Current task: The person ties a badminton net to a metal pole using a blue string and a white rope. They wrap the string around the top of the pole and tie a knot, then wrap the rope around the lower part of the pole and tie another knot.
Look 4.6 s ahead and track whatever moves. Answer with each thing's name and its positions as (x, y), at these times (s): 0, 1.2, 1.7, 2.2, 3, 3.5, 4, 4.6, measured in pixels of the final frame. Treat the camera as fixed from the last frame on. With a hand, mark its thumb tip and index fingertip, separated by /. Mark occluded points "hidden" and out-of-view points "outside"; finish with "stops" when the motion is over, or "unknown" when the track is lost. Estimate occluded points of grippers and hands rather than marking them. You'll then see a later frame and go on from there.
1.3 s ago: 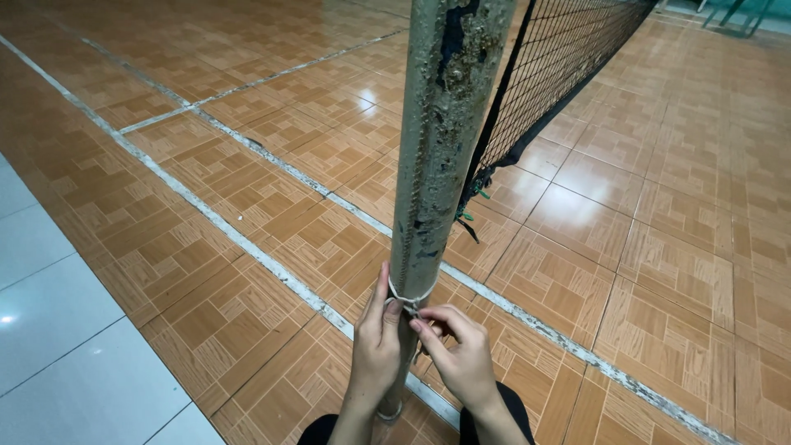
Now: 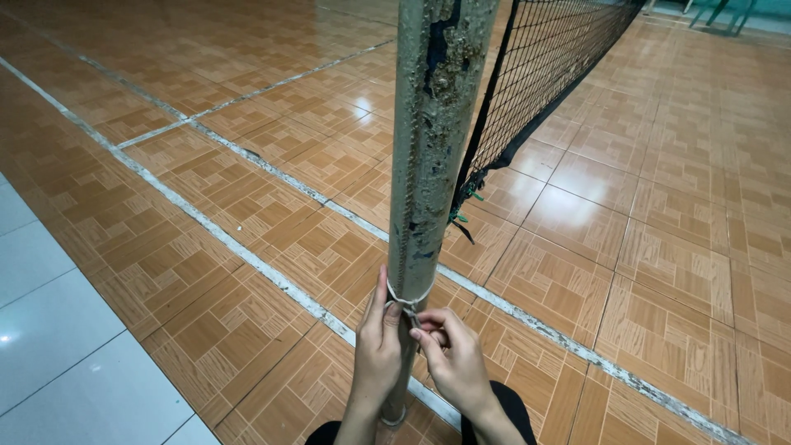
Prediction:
knotted brownish cord: hidden hidden (373, 378) (373, 378) (378, 396) (374, 391) (382, 392) (379, 396)
left hand: (396, 306)/(384, 267) (384, 319)/(389, 301) (376, 305)/(376, 288) (366, 310)/(368, 287) (362, 393)/(369, 368) (358, 401)/(366, 383) (361, 405)/(366, 389) (371, 401)/(380, 396)
right hand: (416, 333)/(415, 321) (413, 324)/(413, 321) (416, 337)/(414, 328) (425, 328)/(421, 317) (403, 401)/(397, 397) (376, 417)/(381, 407) (386, 406)/(384, 400) (385, 421)/(390, 425)

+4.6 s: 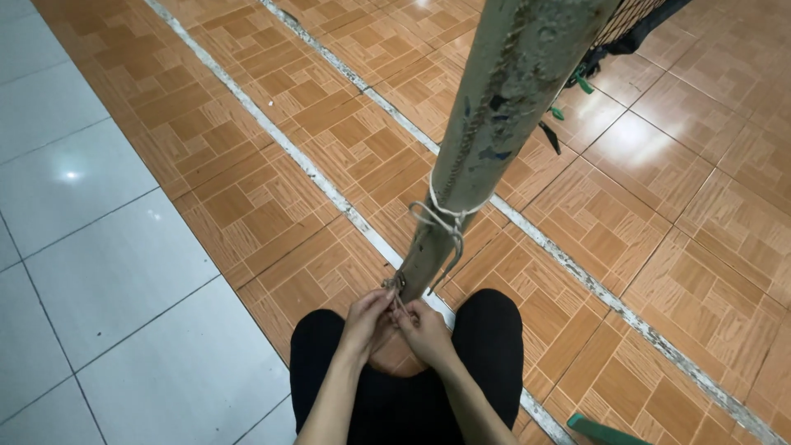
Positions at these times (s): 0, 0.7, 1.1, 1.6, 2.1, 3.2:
knotted brownish cord: (395, 294) (394, 296) (393, 296) (392, 298) (397, 289) (399, 269)
left hand: (388, 297)/(397, 294) (393, 305)/(399, 304) (395, 317)/(404, 319) (393, 326)/(403, 325) (392, 296)/(395, 287) (394, 292)/(400, 289)
right hand: (398, 317)/(402, 321) (398, 306)/(400, 304) (395, 300)/(396, 299) (397, 307)/(397, 309) (399, 318)/(404, 324) (403, 278)/(398, 273)

